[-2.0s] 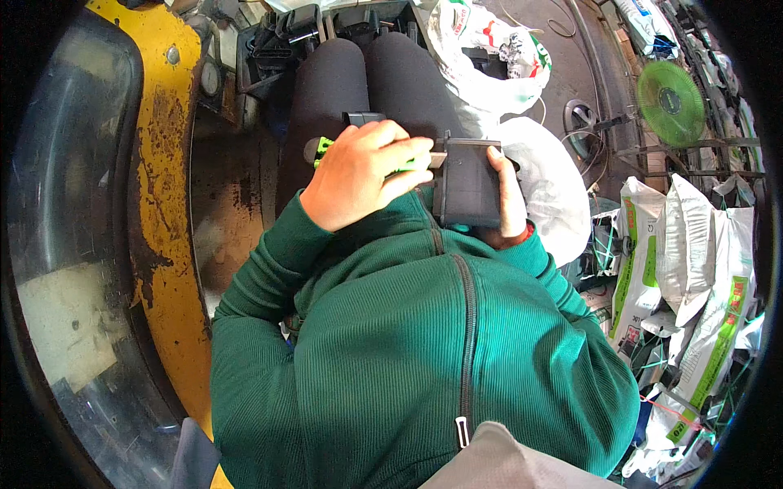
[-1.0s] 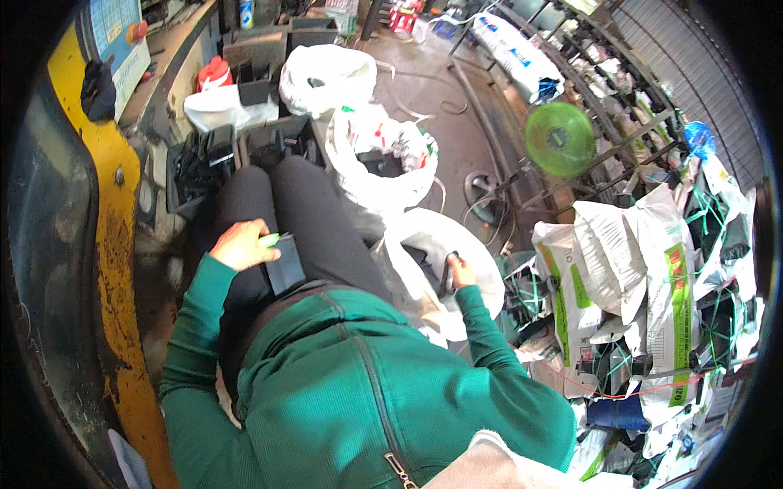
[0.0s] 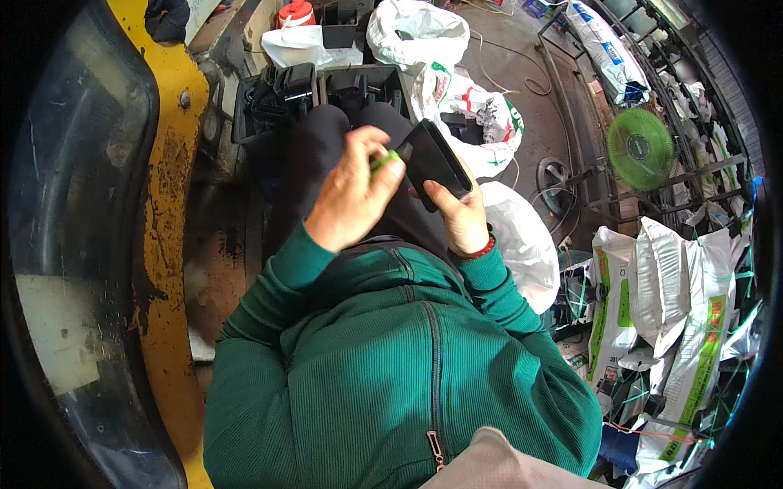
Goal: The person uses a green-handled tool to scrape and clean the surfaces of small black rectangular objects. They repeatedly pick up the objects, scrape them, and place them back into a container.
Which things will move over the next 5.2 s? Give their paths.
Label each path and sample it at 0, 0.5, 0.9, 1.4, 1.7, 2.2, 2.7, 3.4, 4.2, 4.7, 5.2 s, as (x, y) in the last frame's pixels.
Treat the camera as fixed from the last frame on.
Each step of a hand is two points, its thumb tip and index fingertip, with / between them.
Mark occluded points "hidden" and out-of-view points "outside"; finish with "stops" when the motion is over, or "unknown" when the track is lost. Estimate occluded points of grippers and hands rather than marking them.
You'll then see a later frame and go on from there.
green utility knife: (383, 161) (392, 193) (390, 191) (375, 134) (339, 105) (379, 107) (346, 48) (359, 141) (372, 160) (370, 188) outside
black plastic sleeve: (434, 165) (428, 168) (427, 158) (426, 138) (436, 130) (451, 102) hidden hidden hidden hidden hidden
black rimmed plastic case: hidden hidden hidden hidden hidden hidden (394, 74) (441, 138) (463, 172) (466, 157) (494, 152)
black plastic sleeve: hidden hidden hidden hidden hidden hidden (391, 44) (418, 104) (374, 201) (369, 197) (365, 193)
thin black plastic sprue: hidden hidden hidden hidden hidden hidden hidden (429, 126) (440, 164) (430, 178) hidden
left hand: (404, 169)/(388, 145) (422, 195)/(407, 176) (421, 194)/(407, 178) (393, 132)/(380, 127) (366, 95)/(351, 94) (406, 113)/(397, 106) (371, 44)/(365, 49) (386, 135)/(368, 134) (404, 178)/(410, 153) (395, 191)/(392, 184) (430, 3)/outside
right hand: (428, 187)/(435, 146) (421, 198)/(437, 148) (430, 192)/(439, 141) (423, 172)/(433, 131) (441, 167)/(444, 125) (431, 131)/(446, 112) (431, 101)/(445, 85) (459, 111)/(435, 117) (494, 141)/(434, 126) (468, 144)/(481, 130) (534, 135)/(499, 120)

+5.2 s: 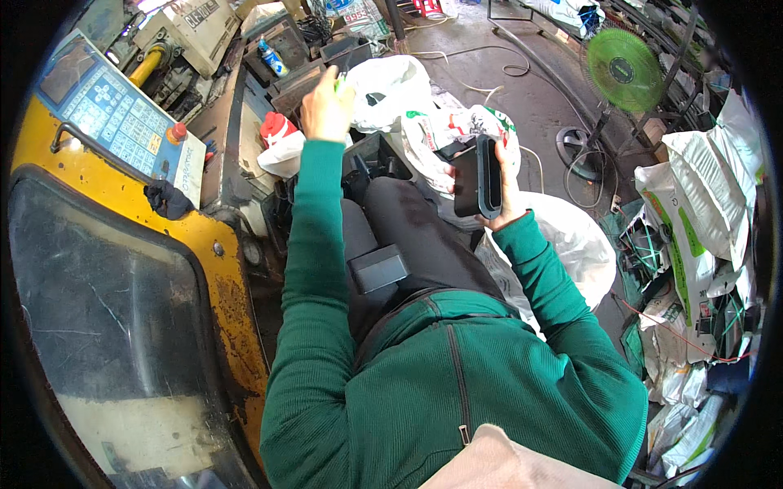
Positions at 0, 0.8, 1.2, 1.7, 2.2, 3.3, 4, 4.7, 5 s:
green utility knife: (336, 88) (375, 289) (416, 314) (403, 313) (392, 290) (372, 243) (338, 214) (391, 216) (390, 226)
black rimmed plastic case: (478, 178) (461, 239) (471, 284) (469, 283) (463, 290) (503, 247) hidden hidden hidden
black plastic sleeve: (378, 269) (378, 269) (378, 269) (378, 269) (378, 269) (379, 273) (376, 193) (426, 216) (428, 217)
left hand: (354, 84)/(338, 71) (388, 252)/(394, 249) (428, 323)/(429, 291) (429, 312)/(427, 292) (423, 290)/(418, 275) (393, 252)/(378, 234) (356, 187)/(348, 197) (422, 211)/(390, 187) (401, 233)/(397, 223)
right hand: (503, 143)/(470, 147) (479, 214)/(444, 205) (483, 251)/(456, 252) (477, 250)/(450, 263) (473, 260)/(446, 274) (515, 222)/(493, 228) (489, 221)/(488, 193) (447, 240)/(439, 181) (445, 243)/(463, 166)

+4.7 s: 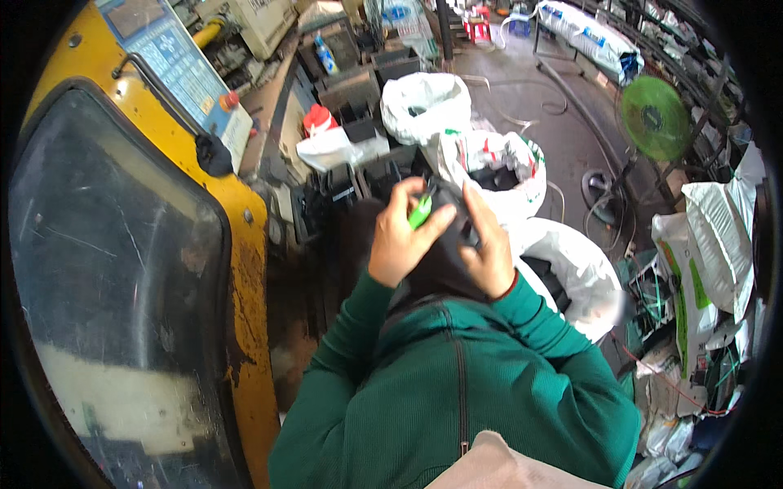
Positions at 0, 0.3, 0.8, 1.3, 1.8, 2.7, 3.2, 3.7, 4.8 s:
green utility knife: (420, 213) (416, 224) (443, 223) (439, 233) (437, 230) (427, 208) (439, 229) (439, 229) (432, 213)
black plastic sleeve: (453, 216) (454, 219) (464, 197) (459, 209) (460, 209) hidden hidden hidden hidden
yellow sliding machine door with window: (141, 269) (141, 269) (141, 269) (141, 269) (141, 269) (141, 269) (107, 292) (100, 369) outside
left hand: (448, 212)/(423, 187) (425, 231)/(423, 222) (458, 224)/(443, 214) (456, 230)/(443, 228) (452, 229)/(440, 229) (410, 179)/(395, 157) (184, 92)/(163, 86) (102, 220)/(87, 214) (92, 248)/(83, 251)
right hand: (467, 246)/(468, 187) (465, 246)/(491, 177) (466, 220)/(469, 184) (458, 232)/(464, 198) (457, 231)/(462, 199) (415, 225)/(407, 204) (430, 235)/(423, 225) (429, 236)/(421, 226) (421, 217)/(415, 211)

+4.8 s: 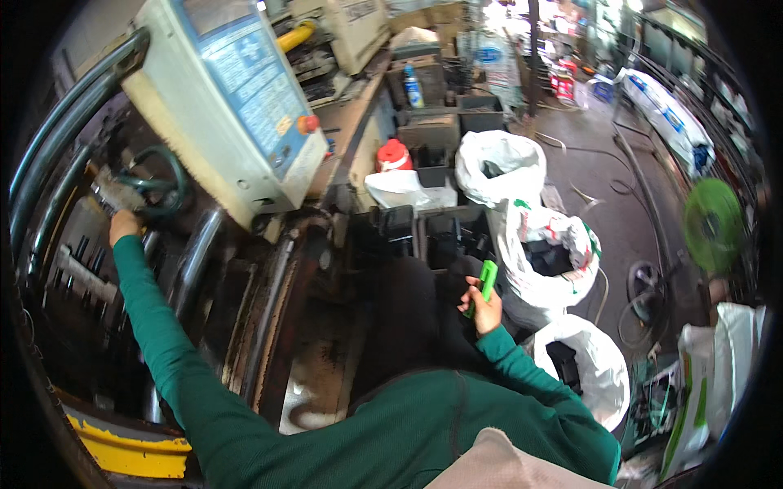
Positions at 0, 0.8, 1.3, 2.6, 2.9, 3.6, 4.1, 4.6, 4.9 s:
green utility knife: (483, 286) (489, 291) (485, 287) (475, 283) (486, 281) (524, 300) (506, 322) (549, 309) (513, 314)
yellow sliding machine door with window: (128, 450) hidden hidden (64, 398) (111, 353) (202, 319) stops
black rimmed plastic case: hidden hidden hidden (114, 355) (178, 246) (428, 303) (471, 306) (516, 311) (489, 323)
black plastic sleeve: hidden hidden (87, 231) (54, 329) (112, 194) (424, 260) (438, 281) (438, 307) (440, 339)
thin black plastic sprue: hidden hidden hidden hidden (152, 230) (382, 284) (454, 295) (490, 301) (471, 315)
left hand: (141, 218)/(132, 217) (103, 243)/(100, 249) (106, 228)/(105, 235) unknown
right hand: (472, 288)/(468, 280) (477, 291)/(474, 284) (473, 290)/(469, 283) (465, 286)/(461, 278) (475, 282)/(471, 274) (513, 294)/(506, 289) (498, 321)/(497, 308) (519, 315)/(525, 301) (493, 334)/(511, 311)

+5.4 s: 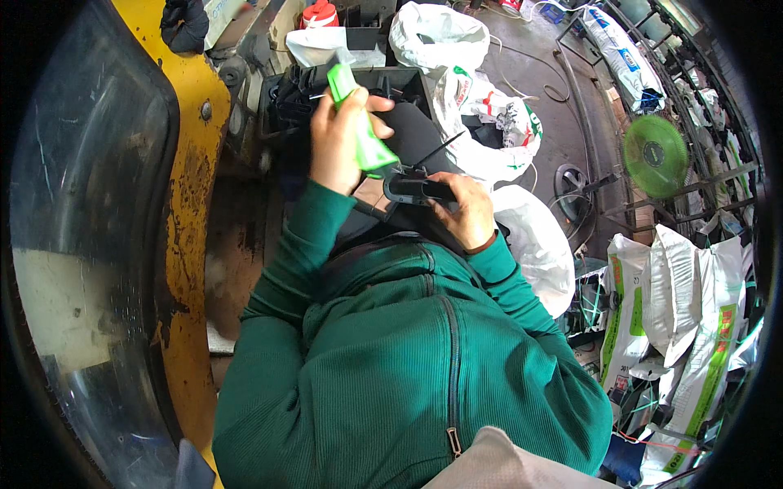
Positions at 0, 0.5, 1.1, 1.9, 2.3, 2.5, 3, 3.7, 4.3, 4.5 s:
green utility knife: (358, 120) (420, 143) (369, 102) (425, 147) (396, 243) (393, 245) (389, 220) (367, 187) (409, 174) (398, 174)
black rimmed plastic case: (420, 189) (448, 181) (471, 158) (473, 191) (471, 230) (467, 236) (461, 245) (534, 253) hidden hidden
black plastic sleeve: (372, 198) (372, 198) (372, 198) (372, 198) (372, 198) (372, 198) (372, 198) (387, 207) (446, 196) (457, 193)
thin black plastic sprue: (428, 155) (418, 133) (404, 107) hidden hidden hidden hidden hidden hidden hidden
left hand: (380, 106)/(388, 98) (437, 157)/(427, 149) (388, 82)/(387, 83) (432, 158)/(442, 131) (423, 266)/(427, 237) (420, 266)/(426, 240) (418, 236)/(418, 212) (382, 209)/(361, 191) (438, 191)/(426, 182) (428, 189)/(416, 178)
right hand: (437, 206)/(436, 181) (479, 198)/(471, 167) (487, 156)/(466, 132) (507, 166)/(467, 162) (507, 203)/(462, 200) (501, 207)/(458, 209) (489, 210)/(445, 217) (550, 236)/(539, 235) (477, 195)/(458, 173) (472, 204)/(465, 180)

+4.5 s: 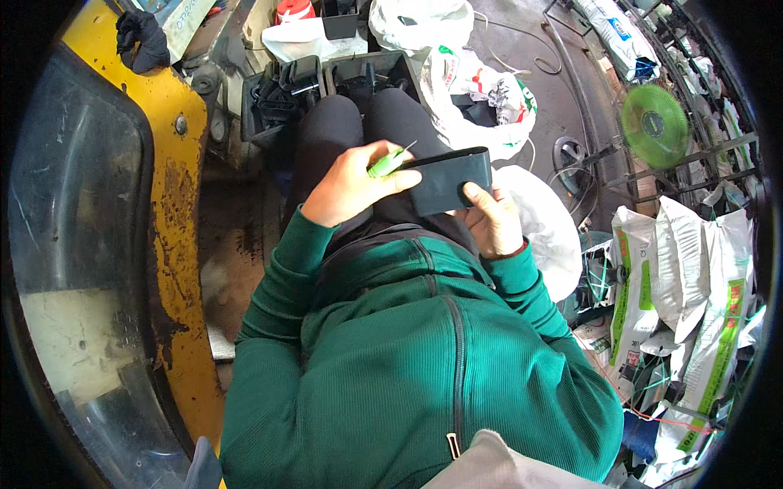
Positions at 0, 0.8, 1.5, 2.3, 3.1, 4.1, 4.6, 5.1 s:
green utility knife: (385, 165) (411, 188) (355, 115) (348, 88) (344, 77) (387, 136) (347, 175) (347, 163)
black plastic sleeve: (449, 181) (435, 153) (443, 133) hidden hidden hidden hidden hidden
black plastic sleeve: hidden hidden hidden hidden hidden (407, 141) (388, 177) (388, 169)
black rimmed plastic case: hidden hidden hidden hidden hidden (449, 148) (453, 184) (460, 181)
left hand: (418, 178)/(406, 168) (432, 191)/(422, 175) (370, 110)/(359, 112) (365, 83)/(367, 78) (360, 68)/(358, 66) (411, 152)/(395, 106) (383, 175)/(388, 153) (362, 179)/(359, 169)
right hand: (467, 191)/(458, 165) (431, 182)/(440, 142) (441, 161)/(449, 132) (464, 152)/(468, 145) (397, 115)/(402, 103) (449, 139)/(447, 116) (476, 172)/(451, 147) (474, 174)/(464, 151)

